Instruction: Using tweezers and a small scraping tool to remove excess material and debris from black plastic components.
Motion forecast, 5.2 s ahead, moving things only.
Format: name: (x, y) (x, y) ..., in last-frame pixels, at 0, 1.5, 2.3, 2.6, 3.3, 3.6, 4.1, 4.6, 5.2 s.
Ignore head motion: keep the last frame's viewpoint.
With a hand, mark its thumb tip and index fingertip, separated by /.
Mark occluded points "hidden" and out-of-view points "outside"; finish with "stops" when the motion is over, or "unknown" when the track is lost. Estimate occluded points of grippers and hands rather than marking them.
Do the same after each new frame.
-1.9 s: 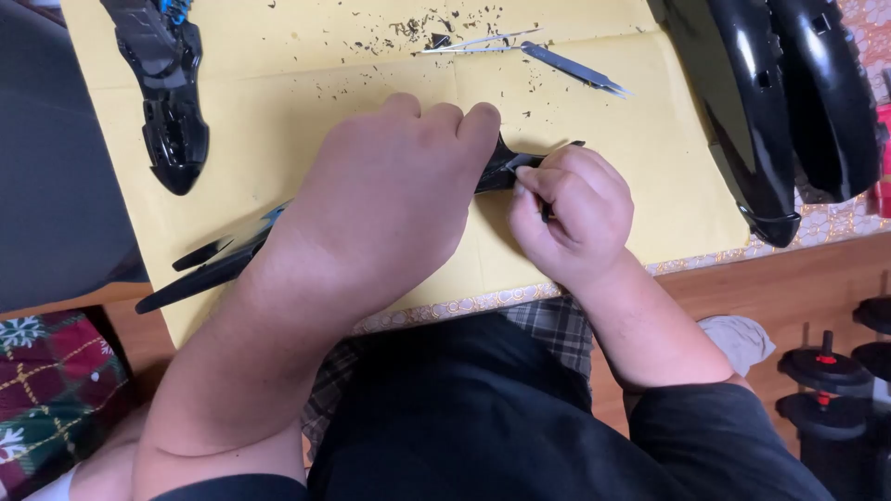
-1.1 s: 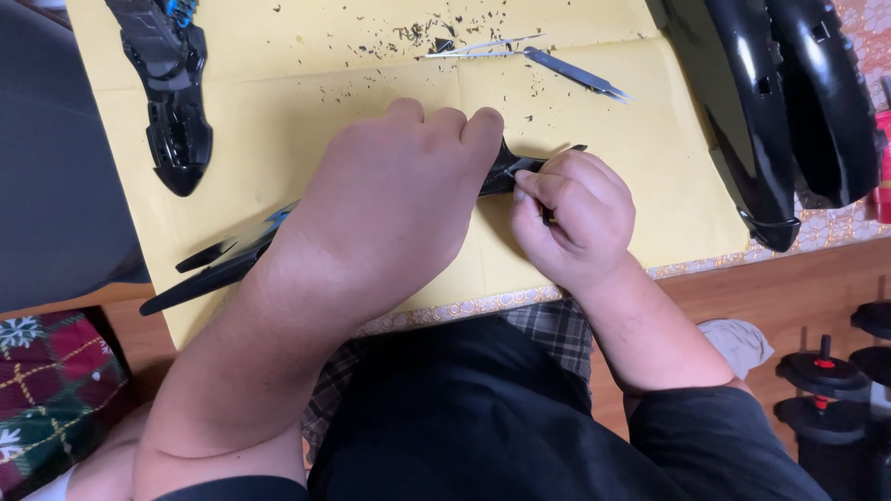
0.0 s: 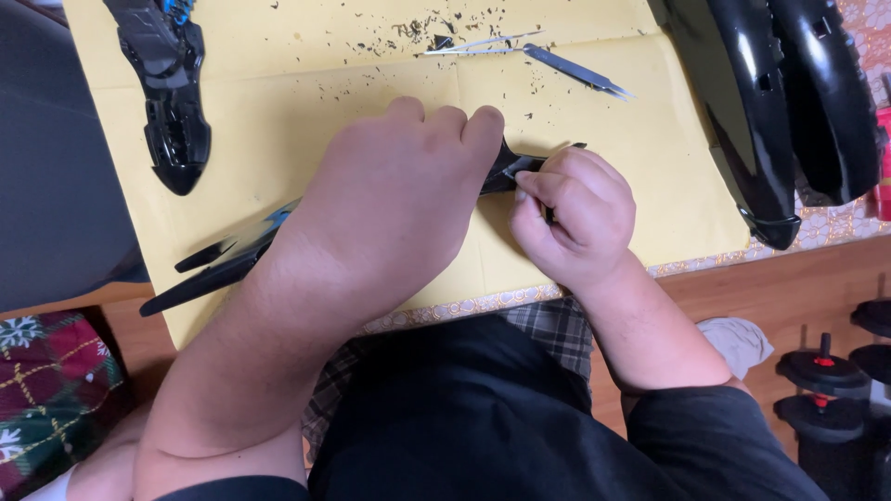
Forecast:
long glossy black plastic fairing with pointed ends: (372, 218) (370, 219) (373, 218) (369, 218) (360, 221) (363, 221) (326, 205) (339, 189) (339, 189)
silver metal tweezers: (482, 46) (482, 46) (482, 46) (482, 46) (482, 46) (482, 46) (482, 46) (473, 44) outside
small bent scraping tool with black grip: (539, 199) (538, 199) (540, 196) (550, 183) (541, 188) (543, 191) (568, 135) stops
left hand: (429, 174)/(460, 160) (436, 172)/(461, 163) (434, 178)/(465, 163) (434, 177)/(462, 163) (447, 186)/(466, 174) (455, 184)/(471, 170) (369, 185)/(404, 167) (388, 170)/(444, 88) (415, 192)/(422, 128)
right hand: (529, 180)/(527, 183) (528, 180)/(521, 182) (529, 180)/(521, 182) (535, 170)/(528, 173) (528, 176)/(526, 179) (530, 181)/(522, 183) (582, 134)/(552, 128) (477, 65)/(467, 29) outside

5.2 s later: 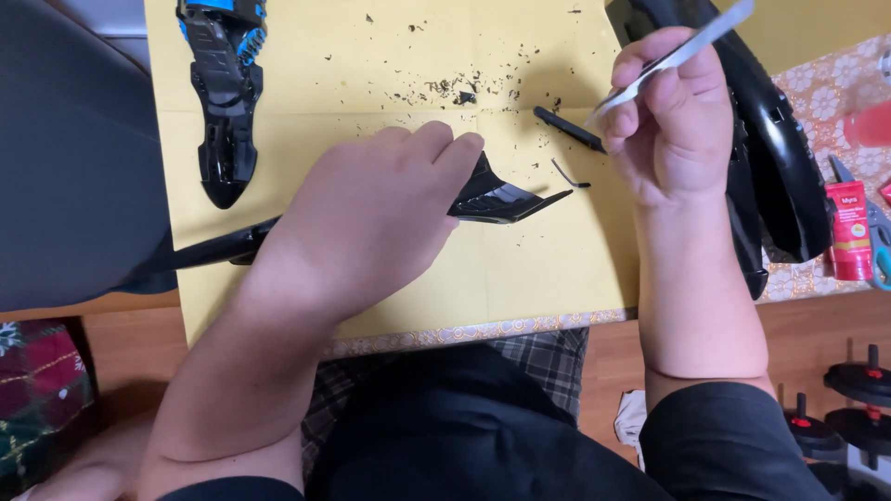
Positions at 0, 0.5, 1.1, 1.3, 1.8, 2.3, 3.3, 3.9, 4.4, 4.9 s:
long glossy black plastic fairing with pointed ends: (376, 212) (359, 215) (353, 217) stops
silver metal tweezers: (671, 60) (561, 136) (551, 139) stops
left hand: (441, 220)/(453, 165) (434, 211)/(451, 168) (420, 201)/(439, 188) stops
right hand: (661, 77)/(651, 54) (545, 153)/(547, 132) (541, 156)/(544, 134) stops

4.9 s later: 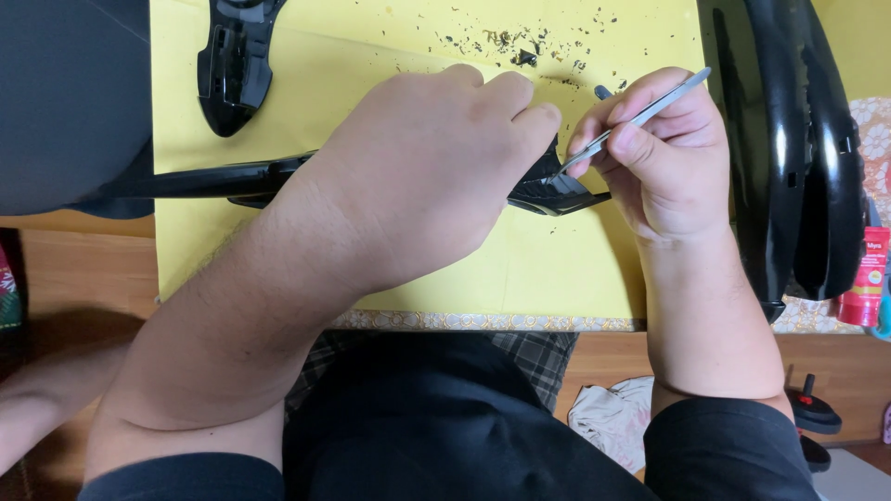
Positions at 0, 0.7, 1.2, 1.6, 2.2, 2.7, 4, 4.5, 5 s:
silver metal tweezers: (633, 121) (629, 125) (636, 121) (632, 126) (750, 78) (607, 137) stops
left hand: (473, 170)/(498, 160) (476, 172)/(501, 157) (472, 166)/(496, 156) (476, 165)/(498, 158) (449, 168)/(494, 153) (465, 175)/(505, 141) (498, 157)/(521, 140) (502, 155)/(519, 148) (469, 151)/(500, 143)
right hand: (616, 137)/(619, 121) (612, 141)/(615, 122) (622, 138)/(626, 118) (613, 143)/(617, 124) (709, 90)/(710, 77) (632, 125)/(636, 106) (557, 177)/(557, 179) (568, 168)/(568, 175) (692, 219)/(684, 223)

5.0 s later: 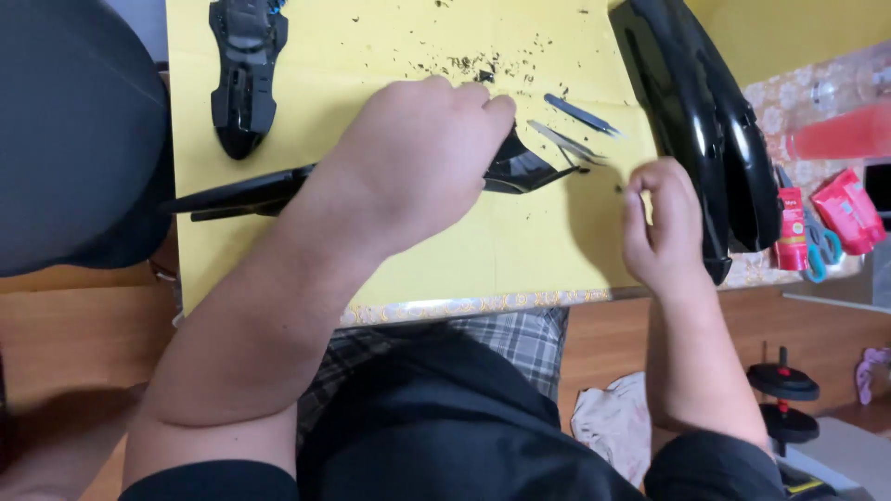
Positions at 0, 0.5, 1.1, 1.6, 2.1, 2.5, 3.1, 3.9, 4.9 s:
long glossy black plastic fairing with pointed ends: (383, 174) (367, 168) (378, 168) (387, 164) (378, 164) (380, 169) (401, 154) (409, 126) (425, 134)
silver metal tweezers: (565, 142) (565, 142) (565, 142) (565, 142) (565, 142) (565, 142) (559, 128) (629, 117) (580, 145)
left hand: (452, 149)/(476, 141) (448, 180)/(456, 142) (443, 175)/(462, 143) (446, 177)/(470, 122) (457, 182)/(478, 139) (460, 179)/(480, 140) (471, 178)/(524, 117) (463, 149)/(500, 150) (491, 197)/(501, 136)
right hand: (639, 189)/(633, 194) (537, 71)/(510, 73) (550, 129)/(558, 112) (578, 135)/(581, 141) (537, 135)/(531, 160) (519, 176)/(524, 179) (572, 139)/(581, 133) (640, 104)/(621, 103) (591, 138)/(575, 139)

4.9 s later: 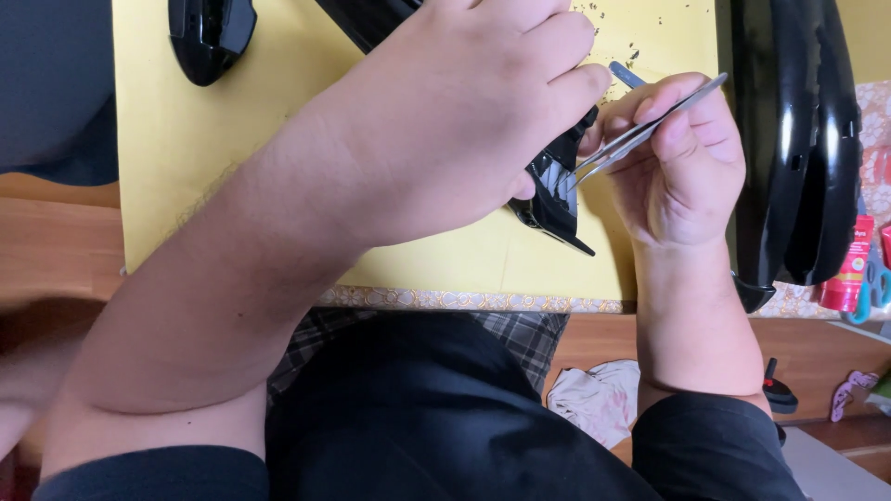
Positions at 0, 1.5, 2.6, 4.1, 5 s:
long glossy black plastic fairing with pointed ends: (452, 84) (449, 70) (445, 62) (397, 67) (399, 66)
silver metal tweezers: (649, 128) (641, 129) (647, 128) (645, 201) (645, 201)
left hand: (523, 180)/(554, 103) (511, 179)/(547, 114) (512, 169)/(549, 111) (544, 83)/(562, 78) (542, 83)/(557, 84)
right hand: (671, 123)/(645, 120) (664, 121)/(639, 119) (672, 115)/(643, 122) (603, 162)/(599, 161) (613, 157)/(608, 169)

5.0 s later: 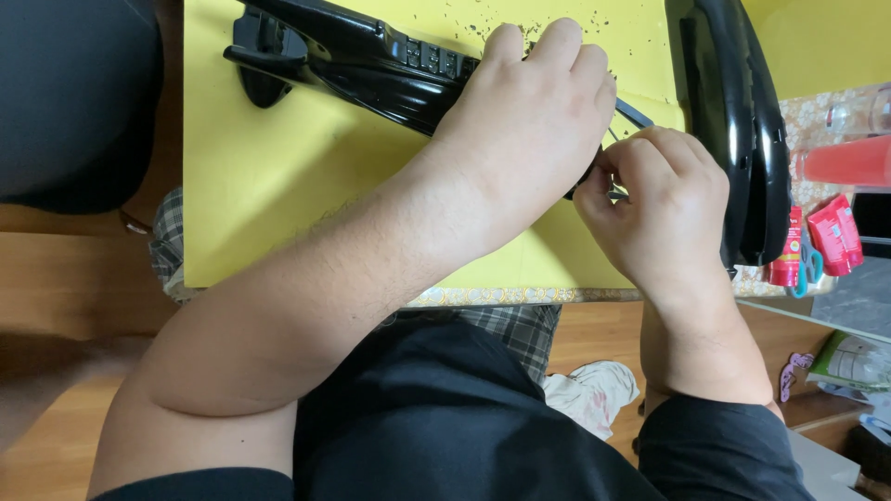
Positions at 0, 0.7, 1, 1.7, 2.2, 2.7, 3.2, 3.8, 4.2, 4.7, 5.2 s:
long glossy black plastic fairing with pointed ends: (434, 95) (434, 90) (436, 89) (436, 86) (441, 86) (469, 77) (479, 76) (470, 78) (480, 70) (467, 72) (460, 75)
small bent scraping tool with black grip: (614, 136) (614, 136) (614, 136) (614, 136) (614, 136) (614, 136) (616, 139) (582, 132) (555, 127) (586, 159) (623, 197)
left hand: (558, 107)/(569, 107) (557, 106)/(569, 107) (561, 108)/(573, 105) (555, 113)/(573, 111) (555, 172)/(581, 111) (547, 193)/(596, 122) (544, 199)/(599, 124) (540, 201)/(598, 122) (529, 189)/(606, 122) (526, 206)/(587, 126) (532, 204)/(560, 129)
right hand: (615, 165)/(613, 174) (609, 166)/(613, 177) (615, 163)/(616, 177) (666, 149)/(667, 161) (672, 127)/(657, 123) (627, 194)/(630, 189) (632, 148)/(632, 144) (646, 136)/(638, 132) (572, 137)/(579, 131) (570, 85)/(591, 128) (627, 196)/(636, 192)

